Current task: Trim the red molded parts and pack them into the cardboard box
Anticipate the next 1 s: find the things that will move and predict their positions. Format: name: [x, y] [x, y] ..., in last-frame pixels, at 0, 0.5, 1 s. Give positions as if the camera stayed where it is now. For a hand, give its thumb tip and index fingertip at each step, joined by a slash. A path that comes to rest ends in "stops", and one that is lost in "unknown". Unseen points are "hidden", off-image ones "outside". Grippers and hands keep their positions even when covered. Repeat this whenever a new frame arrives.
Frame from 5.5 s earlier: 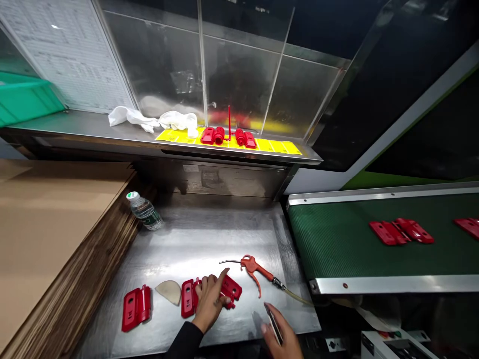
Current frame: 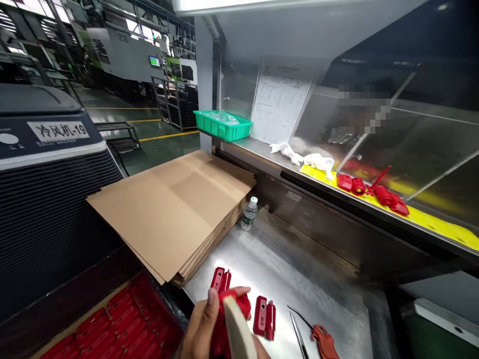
red molded hinge part: [226, 319] [240, 305] [252, 293]

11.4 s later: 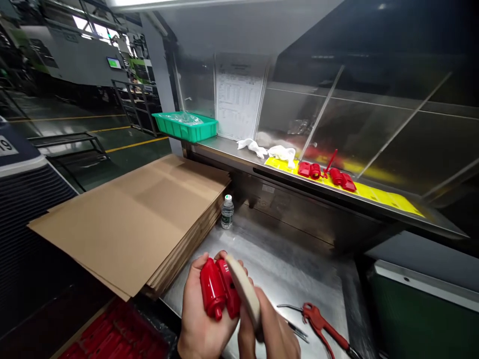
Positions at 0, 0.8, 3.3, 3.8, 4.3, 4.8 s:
red molded hinge part: [219, 287] [249, 275] [271, 256] [263, 253] [274, 243] [255, 279]
orange air blow gun: [316, 319] [316, 319] [319, 309] [318, 315] [316, 321] [309, 295]
left hand: [217, 262]/[224, 265] [241, 253]/[246, 255] [278, 241]/[275, 237] [252, 249]/[264, 243] [271, 232]/[270, 227] [247, 261]/[254, 255]

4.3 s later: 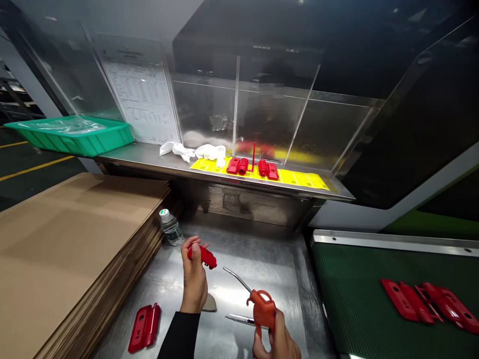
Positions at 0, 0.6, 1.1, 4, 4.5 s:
red molded hinge part: [202, 255] [189, 302] [185, 333] hidden hidden
red molded hinge part: [144, 327] [144, 327] [144, 327] [144, 327] [189, 320]
orange air blow gun: [263, 309] [263, 282] [258, 285] [263, 285] [263, 285]
left hand: [197, 245]/[197, 239] [176, 286]/[189, 273] [164, 334]/[171, 312] outside [185, 344]/[176, 291]
right hand: [263, 333]/[269, 308] [270, 296]/[268, 278] [249, 311]/[252, 285] [189, 323]/[182, 305] [215, 339]/[219, 279]

